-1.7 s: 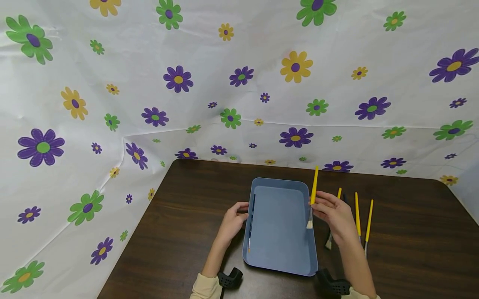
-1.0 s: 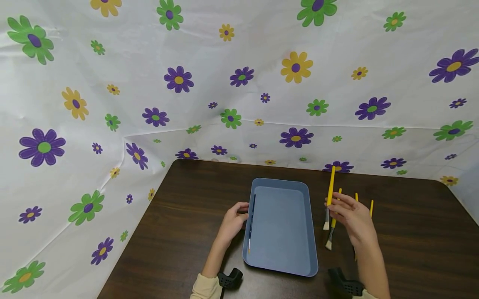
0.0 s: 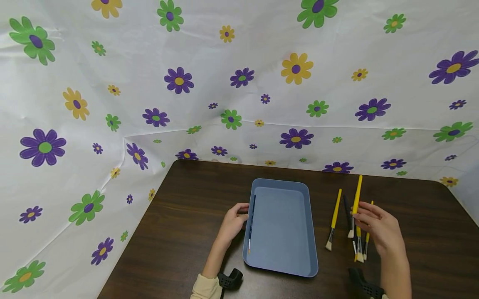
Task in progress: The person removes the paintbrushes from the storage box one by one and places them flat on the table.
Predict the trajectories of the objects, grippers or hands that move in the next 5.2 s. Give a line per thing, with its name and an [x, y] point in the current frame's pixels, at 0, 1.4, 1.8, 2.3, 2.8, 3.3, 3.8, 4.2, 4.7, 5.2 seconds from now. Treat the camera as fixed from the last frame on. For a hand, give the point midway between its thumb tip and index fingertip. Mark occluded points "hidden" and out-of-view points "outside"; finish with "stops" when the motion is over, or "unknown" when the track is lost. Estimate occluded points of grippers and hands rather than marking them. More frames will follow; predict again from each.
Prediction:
thick yellow paintbrush: [356, 207] [378, 226] [379, 228] [380, 229] [380, 229] [374, 224] stops
right hand: [361, 210] [385, 229] [387, 232] [390, 235] [391, 234] [394, 229] [380, 213] [367, 208] [340, 203] [308, 205]

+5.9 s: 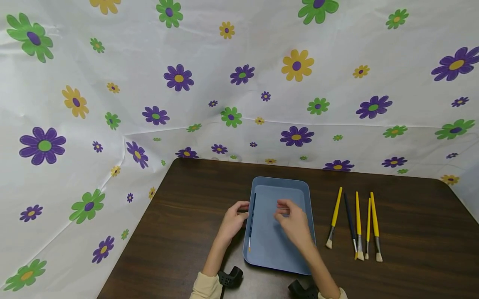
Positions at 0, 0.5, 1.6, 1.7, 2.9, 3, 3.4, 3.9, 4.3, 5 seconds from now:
thin dark blue paintbrush: [252, 222] [252, 222] [250, 223] [250, 223] [250, 226] [250, 226] [258, 220] [270, 215] [281, 209] [312, 206]
right hand: [280, 210] [261, 220] [254, 225] [254, 225] [254, 229] [254, 229] [260, 222] [273, 216] [286, 209] [320, 203]

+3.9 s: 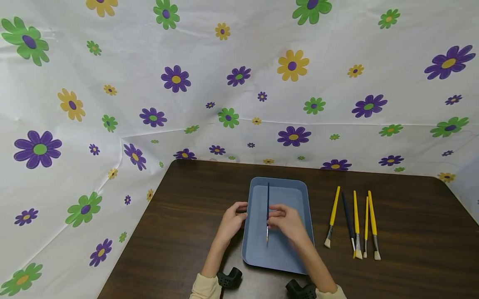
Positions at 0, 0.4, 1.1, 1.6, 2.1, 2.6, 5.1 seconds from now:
thin dark blue paintbrush: [268, 214] [279, 209] [310, 205] [329, 211] [339, 209] [355, 214] hidden
right hand: [271, 216] [285, 208] [317, 202] [338, 206] [348, 206] [363, 210] unknown

